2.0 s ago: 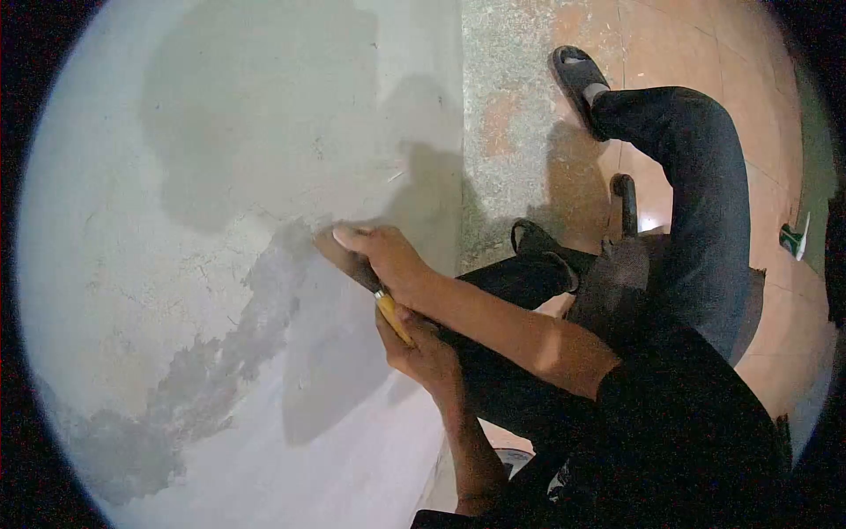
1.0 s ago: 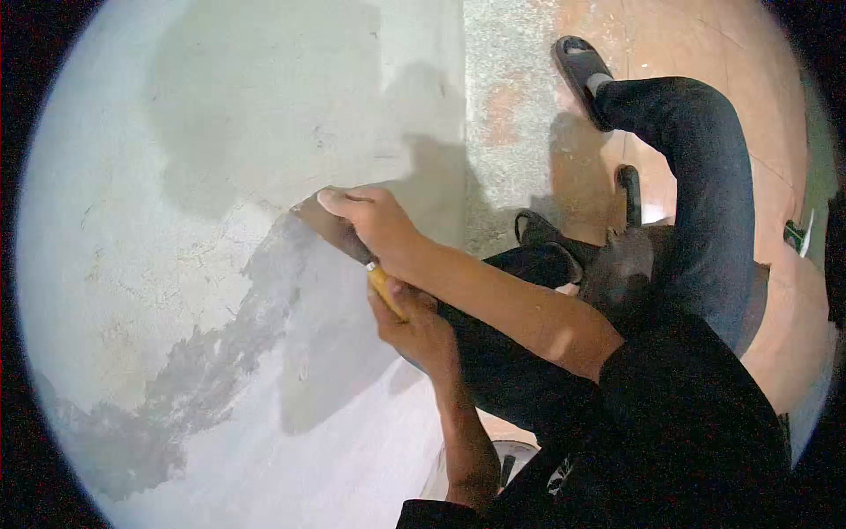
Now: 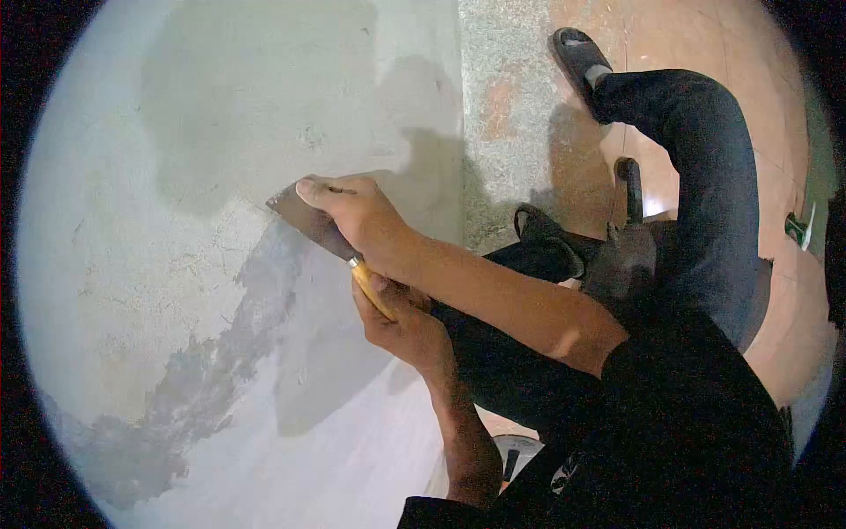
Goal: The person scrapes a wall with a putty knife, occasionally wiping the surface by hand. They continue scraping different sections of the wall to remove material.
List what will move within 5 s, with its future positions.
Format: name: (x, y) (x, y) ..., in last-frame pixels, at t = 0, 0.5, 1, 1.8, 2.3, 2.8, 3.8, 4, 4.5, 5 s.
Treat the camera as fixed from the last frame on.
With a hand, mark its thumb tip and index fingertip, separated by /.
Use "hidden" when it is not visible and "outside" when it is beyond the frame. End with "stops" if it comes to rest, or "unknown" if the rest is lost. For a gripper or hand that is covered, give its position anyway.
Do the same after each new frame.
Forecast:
putty knife with yellow handle: (337, 245) (365, 284) (372, 263) (371, 244) (379, 254) (380, 254) (361, 232) (358, 237) (358, 246) (361, 246)
left hand: (376, 279)/(383, 267) (395, 315)/(403, 300) (401, 287)/(402, 280) (400, 267)/(407, 264) (404, 270)/(409, 265) (407, 272)/(413, 267) (389, 263)/(401, 256) (389, 270)/(403, 261) (383, 273)/(399, 263) (385, 271)/(395, 259)
right hand: (305, 192)/(298, 218) (344, 244)/(344, 265) (350, 223)/(353, 246) (352, 202)/(355, 235) (355, 208)/(367, 243) (361, 209)/(367, 242) (341, 192)/(336, 224) (337, 196)/(332, 225) (327, 197)/(322, 224) (331, 193)/(325, 219)

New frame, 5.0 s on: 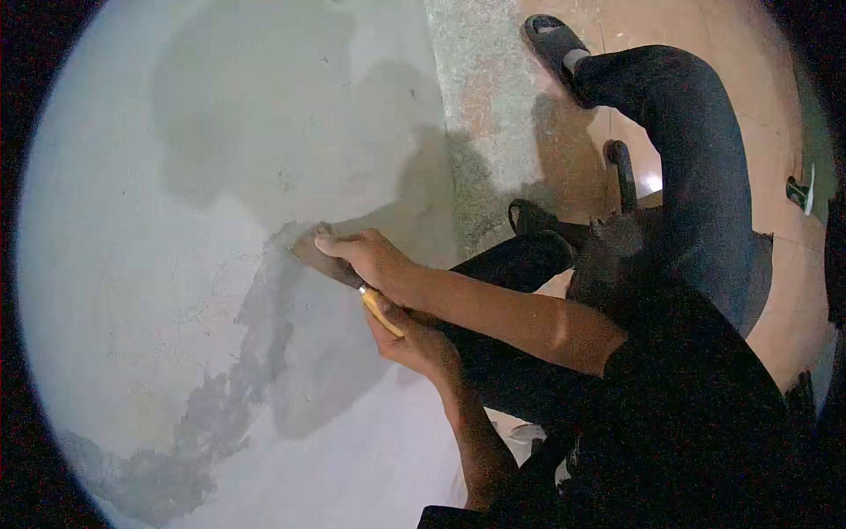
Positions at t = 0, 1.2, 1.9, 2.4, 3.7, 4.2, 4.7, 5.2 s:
putty knife with yellow handle: (348, 276) (359, 271) (349, 255) (343, 256) (379, 281) (376, 275) (371, 258) (371, 259)
left hand: (370, 301)/(382, 283) (379, 292)/(392, 281) (375, 280)/(388, 272) (368, 288)/(378, 274) (407, 303)/(407, 293) (403, 295)/(399, 284) (397, 281)/(397, 277) (400, 283)/(404, 277)
right hand: (314, 231)/(313, 254) (333, 216)/(343, 254) (321, 221)/(328, 250) (314, 215)/(322, 249) (362, 254)/(365, 277) (353, 247)/(367, 275) (352, 228)/(359, 258) (346, 227)/(356, 259)

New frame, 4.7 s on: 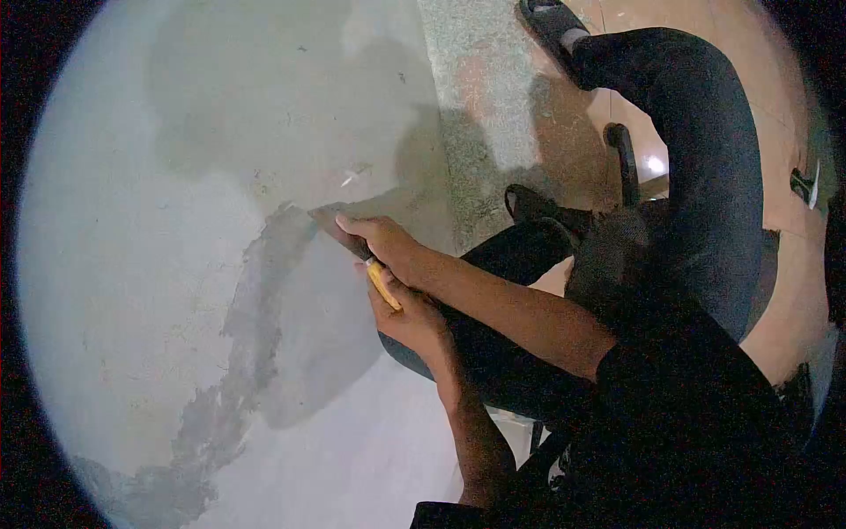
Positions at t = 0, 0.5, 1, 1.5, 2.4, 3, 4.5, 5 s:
putty knife with yellow handle: (358, 249) (358, 250) (353, 248) (355, 242) (348, 234) (354, 242) (355, 221) (354, 226)
left hand: (383, 273)/(385, 267) (387, 275)/(392, 266) (376, 276)/(382, 269) (376, 267)/(386, 259) (371, 261)/(383, 254) (384, 262)/(394, 259) (383, 246)/(391, 242) (380, 246)/(388, 236)
right hand: (338, 219)/(346, 249) (332, 217)/(344, 249) (328, 213)/(340, 247) (330, 206)/(345, 242) (321, 201)/(335, 235) (328, 204)/(339, 237) (335, 183)/(339, 215) (330, 186)/(338, 224)

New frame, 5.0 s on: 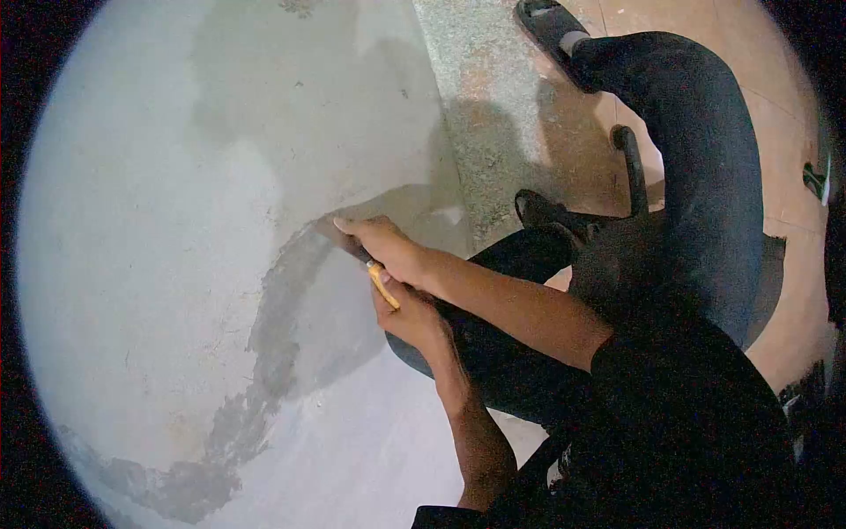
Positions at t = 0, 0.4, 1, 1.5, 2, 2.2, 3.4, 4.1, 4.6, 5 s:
putty knife with yellow handle: (362, 255) (368, 253) (377, 192) (518, 249) (453, 231) (455, 143) hidden hidden hidden hidden
left hand: (385, 274)/(393, 262) (388, 273)/(391, 263) (395, 235)/(415, 231) (434, 431)/(444, 400) (396, 208)/(392, 187) (323, 135)/(340, 127) unknown
right hand: (339, 220)/(349, 253) (344, 223)/(350, 250) (348, 168)/(351, 171) (466, 276)/(466, 248) (420, 250)/(425, 244) (438, 147)/(449, 161) unknown

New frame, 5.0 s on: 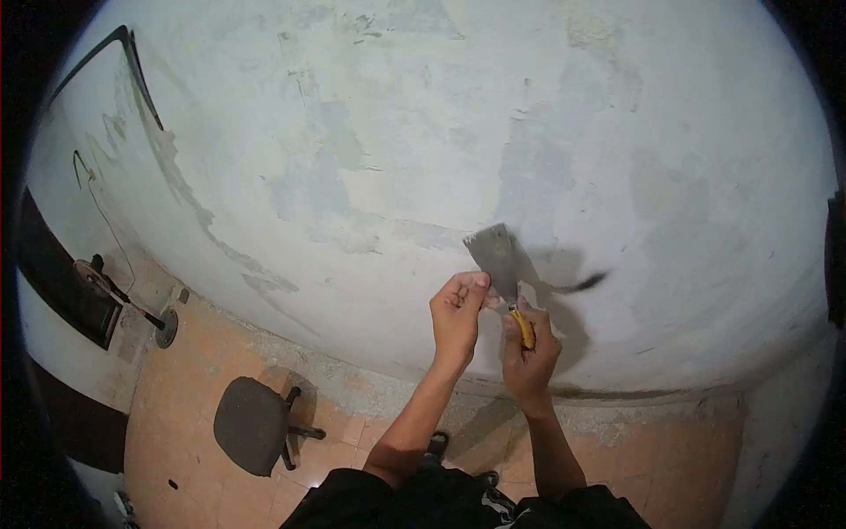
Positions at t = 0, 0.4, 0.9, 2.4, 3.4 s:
putty knife with yellow handle: (505, 286) (494, 287) (495, 292) (624, 472) (717, 447)
left hand: (484, 280)/(486, 279) (476, 269)/(481, 281) (474, 268)/(478, 283) (421, 316)/(391, 310) (727, 426)/(722, 429)
right hand: (510, 324)/(517, 314) (495, 318)/(503, 309) (497, 326)/(502, 322) (620, 482)/(624, 476) (712, 459)/(710, 458)

